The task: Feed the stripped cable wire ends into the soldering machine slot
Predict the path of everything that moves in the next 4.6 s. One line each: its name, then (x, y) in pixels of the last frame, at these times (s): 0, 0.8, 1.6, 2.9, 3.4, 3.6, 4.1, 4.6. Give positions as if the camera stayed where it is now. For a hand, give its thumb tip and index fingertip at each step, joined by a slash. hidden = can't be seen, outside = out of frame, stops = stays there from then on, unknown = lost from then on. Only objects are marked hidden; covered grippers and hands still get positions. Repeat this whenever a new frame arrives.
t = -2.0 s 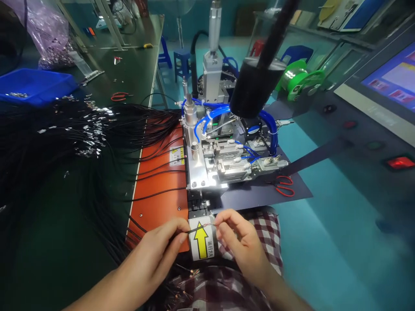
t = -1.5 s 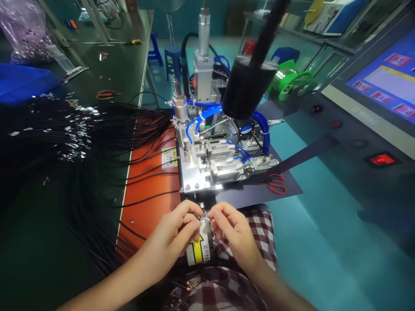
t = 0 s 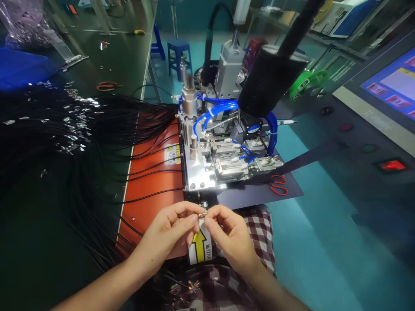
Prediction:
black cable with stripped colored wires: (197, 216) (195, 217) (198, 218) (198, 219) (198, 220) (200, 221) (202, 227) (199, 220)
left hand: (202, 216)/(206, 215) (200, 211)/(199, 217) (204, 216)/(200, 221) (202, 216)/(200, 224) (202, 217)/(200, 224) (203, 218)/(201, 225) (207, 226)/(206, 231) (205, 218)/(202, 226)

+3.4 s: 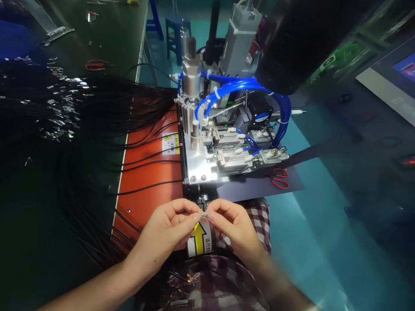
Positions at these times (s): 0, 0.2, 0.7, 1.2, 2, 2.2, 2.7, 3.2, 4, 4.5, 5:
black cable with stripped colored wires: (198, 215) (199, 216) (202, 222) (199, 215) (200, 215) (200, 215) (200, 214) (150, 213) stops
left hand: (202, 212)/(200, 219) (203, 213)/(201, 219) (208, 221)/(206, 226) (205, 213)/(201, 221) (206, 214)/(201, 222) (206, 216)/(203, 222) (201, 214)/(206, 215) (192, 207)/(205, 199) stops
right hand: (207, 212)/(209, 221) (207, 212)/(209, 220) (210, 214)/(212, 223) (208, 215)/(208, 219) (207, 215)/(206, 219) (208, 215)/(208, 222) (209, 210)/(210, 218) (211, 195)/(212, 202) stops

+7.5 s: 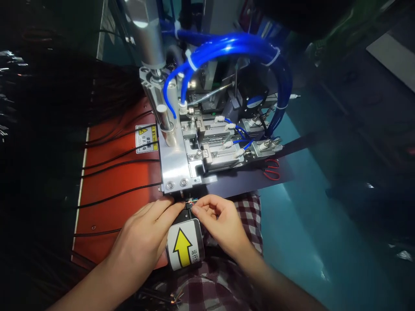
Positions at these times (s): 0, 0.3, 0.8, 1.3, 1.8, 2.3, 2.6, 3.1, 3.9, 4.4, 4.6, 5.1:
black cable with stripped colored wires: (117, 231) (116, 230) (114, 233) (115, 232) (115, 232) (110, 234) (110, 234) (117, 230) (124, 230) (114, 235) (111, 235) (108, 227)
left hand: (172, 220)/(185, 206) (169, 220)/(184, 205) (171, 218)/(183, 205) (171, 218)/(185, 205) (164, 226)/(182, 205) (160, 216)/(171, 212) (156, 222)/(168, 217) (163, 218)/(170, 218) (182, 217)/(192, 206) (169, 216)/(182, 206) (155, 230)/(167, 209) (150, 244)/(157, 212)
right hand: (194, 207)/(195, 212) (201, 203)/(199, 210) (190, 196)/(192, 201) (194, 196)/(196, 204) (193, 197)/(197, 203) (194, 198)/(197, 203) (194, 198)/(197, 203) (195, 197)/(198, 203) (202, 192)/(198, 203) (201, 194)/(199, 203) (204, 193)/(199, 202) (210, 191)/(203, 202)

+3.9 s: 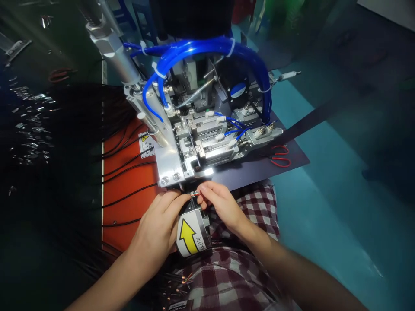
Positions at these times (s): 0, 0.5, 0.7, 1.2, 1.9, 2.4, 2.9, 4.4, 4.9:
black cable with stripped colored wires: (133, 221) (126, 224) (124, 225) (124, 220) (114, 206) (125, 202) stops
black cable with stripped colored wires: hidden hidden hidden hidden hidden (163, 268) (169, 232) (178, 224) (180, 232)
left hand: (182, 209)/(192, 198) (171, 208)/(182, 199) (162, 222)/(170, 203) (160, 234)/(161, 206) (153, 218)/(153, 192) (147, 267)/(158, 270) (165, 240)/(166, 243) (183, 226)/(185, 231) (186, 230)/(184, 239)
right hand: (198, 185)/(198, 196) (198, 187)/(198, 195) (201, 186)/(199, 195) (207, 184)/(203, 195) (219, 193)/(216, 203) (222, 196)/(220, 206) (192, 232)/(191, 228) (194, 224)/(194, 218) (188, 231)/(188, 230)

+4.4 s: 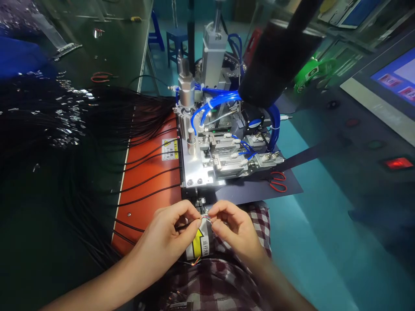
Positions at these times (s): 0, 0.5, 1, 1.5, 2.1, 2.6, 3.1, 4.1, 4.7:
black cable with stripped colored wires: (196, 219) (200, 225) (202, 226) (200, 226) (198, 227) (201, 225) (202, 231) (198, 221) (198, 220)
right hand: (211, 220)/(211, 216) (209, 223)/(206, 225) (206, 230)/(207, 223) (209, 227)/(207, 226) (205, 229)/(202, 230) (208, 223)/(209, 224) (208, 227)/(210, 230) (209, 212)/(211, 220) (206, 222)/(207, 229)

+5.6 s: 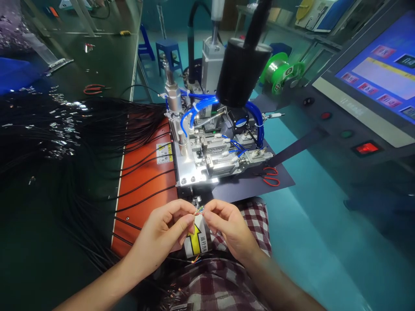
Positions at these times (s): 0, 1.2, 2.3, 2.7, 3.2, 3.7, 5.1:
black cable with stripped colored wires: (193, 215) (193, 214) (195, 216) (197, 219) (200, 245) (193, 225) (195, 214)
left hand: (196, 215)/(199, 218) (196, 214)/(193, 218) (199, 216)/(195, 220) (202, 220)/(200, 224) (204, 247)/(200, 253) (194, 224)/(192, 231) (197, 213)/(195, 217)
right hand: (203, 213)/(205, 219) (201, 213)/(202, 218) (206, 213)/(204, 221) (210, 215)/(208, 223) (206, 238)/(214, 247) (196, 215)/(199, 223) (202, 217)/(202, 219)

